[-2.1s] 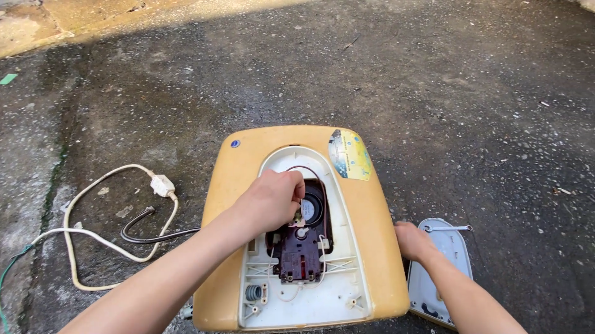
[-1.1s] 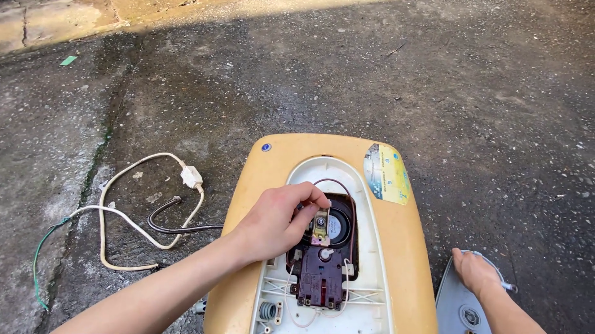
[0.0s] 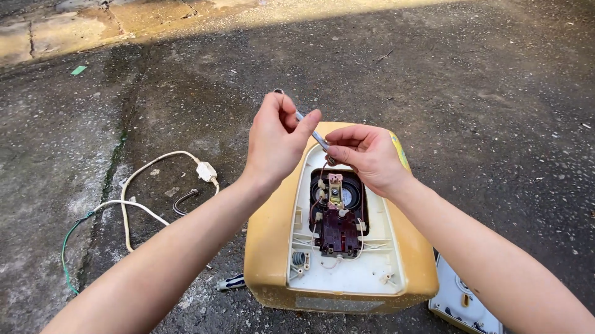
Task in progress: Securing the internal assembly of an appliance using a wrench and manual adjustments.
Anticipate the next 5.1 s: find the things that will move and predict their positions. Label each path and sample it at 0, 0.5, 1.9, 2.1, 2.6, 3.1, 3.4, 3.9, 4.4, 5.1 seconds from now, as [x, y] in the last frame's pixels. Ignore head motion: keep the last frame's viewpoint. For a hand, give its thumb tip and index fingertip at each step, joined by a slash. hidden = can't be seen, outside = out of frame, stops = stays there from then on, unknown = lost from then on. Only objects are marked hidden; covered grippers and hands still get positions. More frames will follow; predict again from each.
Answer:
silver combination wrench: [308, 128] [336, 143] [347, 154] [346, 155] [341, 159] [344, 151] [342, 158] stops
left hand: [314, 114]/[294, 114] [339, 156]/[332, 138] [349, 171]/[337, 153] [349, 171]/[338, 152] [344, 178]/[335, 163] [344, 167]/[335, 154] [348, 176]/[337, 156] [343, 172]/[336, 160] [342, 173]/[337, 167] [345, 177]/[337, 164]
right hand: [331, 150]/[332, 135] [330, 183]/[326, 168] [335, 185]/[340, 183] [337, 187]/[344, 184] [337, 188]/[339, 185] [330, 178]/[340, 180] [334, 185]/[345, 184] [339, 185]/[343, 182] [337, 182]/[346, 182] [351, 181]/[345, 175]

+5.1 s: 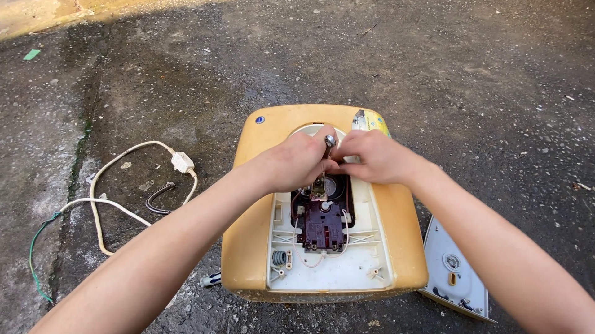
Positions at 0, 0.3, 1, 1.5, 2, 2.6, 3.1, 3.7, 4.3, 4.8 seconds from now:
silver combination wrench: [327, 151] [329, 152] [300, 132] [286, 147] [267, 157] [266, 158] [266, 159] [290, 169] [290, 174] [291, 152]
left hand: [336, 166]/[327, 153] [333, 166]/[327, 157] [307, 129]/[307, 123] [287, 170]/[287, 154] [293, 176]/[285, 149] [290, 177]/[282, 151] [294, 177]/[284, 152] [318, 187]/[311, 172] [311, 184]/[305, 176] [292, 171]/[295, 169]
right hand: [342, 170]/[336, 164] [351, 203]/[339, 193] [343, 201]/[336, 191] [340, 203]/[333, 188] [340, 205]/[335, 191] [342, 207]/[336, 188] [340, 207]/[334, 187] [339, 210]/[338, 188] [338, 181]/[348, 182] [342, 176]/[353, 182]

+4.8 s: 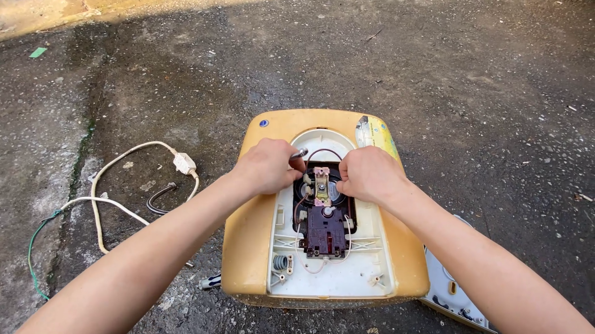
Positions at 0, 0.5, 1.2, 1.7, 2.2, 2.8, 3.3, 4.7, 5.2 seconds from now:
silver combination wrench: [294, 156] [299, 158] [326, 143] [341, 158] [337, 164] [337, 160] [337, 165] [265, 168] [317, 126]
left hand: [295, 175]/[298, 173] [294, 179]/[297, 169] [337, 151]/[323, 143] [349, 169]/[334, 156] [342, 172]/[335, 165] [343, 174]/[334, 155] [341, 176]/[334, 164] [284, 190]/[288, 190] [315, 132]/[317, 140]
right hand: [345, 181]/[355, 186] [340, 185]/[347, 176] [340, 186]/[341, 172] [340, 187]/[351, 179] [340, 187]/[350, 183] [339, 186]/[349, 184] [341, 190]/[344, 182] [343, 207]/[347, 201] [345, 191]/[342, 187]

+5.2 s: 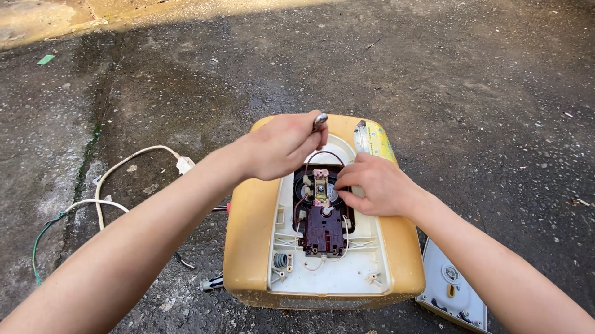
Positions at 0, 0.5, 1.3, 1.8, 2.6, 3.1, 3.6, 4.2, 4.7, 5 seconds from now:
silver combination wrench: [317, 129] [340, 157] [323, 147] [325, 145] [316, 151] [332, 132] [320, 147] stops
left hand: [315, 134]/[317, 142] [346, 170]/[333, 159] [330, 155]/[327, 149] [337, 153]/[323, 143] [323, 158]/[317, 154] [337, 137]/[332, 132] [329, 153]/[318, 146] [326, 157]/[321, 152] [335, 153]/[324, 144] [333, 152]/[323, 147]
right hand: [344, 193]/[341, 189] [332, 184]/[335, 171] [323, 185]/[326, 157] [328, 181]/[321, 147] [326, 183]/[316, 145] [331, 169]/[333, 126] [328, 180]/[319, 146] [322, 183]/[323, 151] [331, 179]/[326, 149] [328, 181]/[322, 149]

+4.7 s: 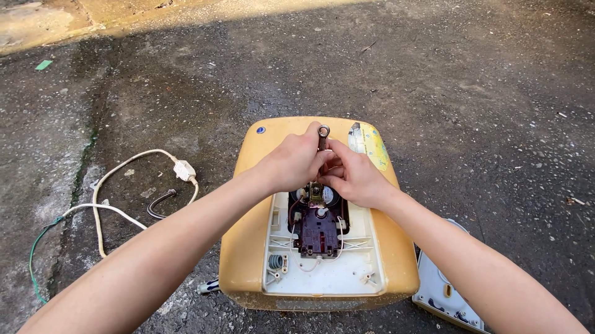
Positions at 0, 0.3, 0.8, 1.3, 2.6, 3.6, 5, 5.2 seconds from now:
left hand: [330, 154]/[318, 146] [327, 153]/[318, 148] [323, 154]/[318, 148] [331, 152]/[318, 143] [322, 157]/[315, 151] stops

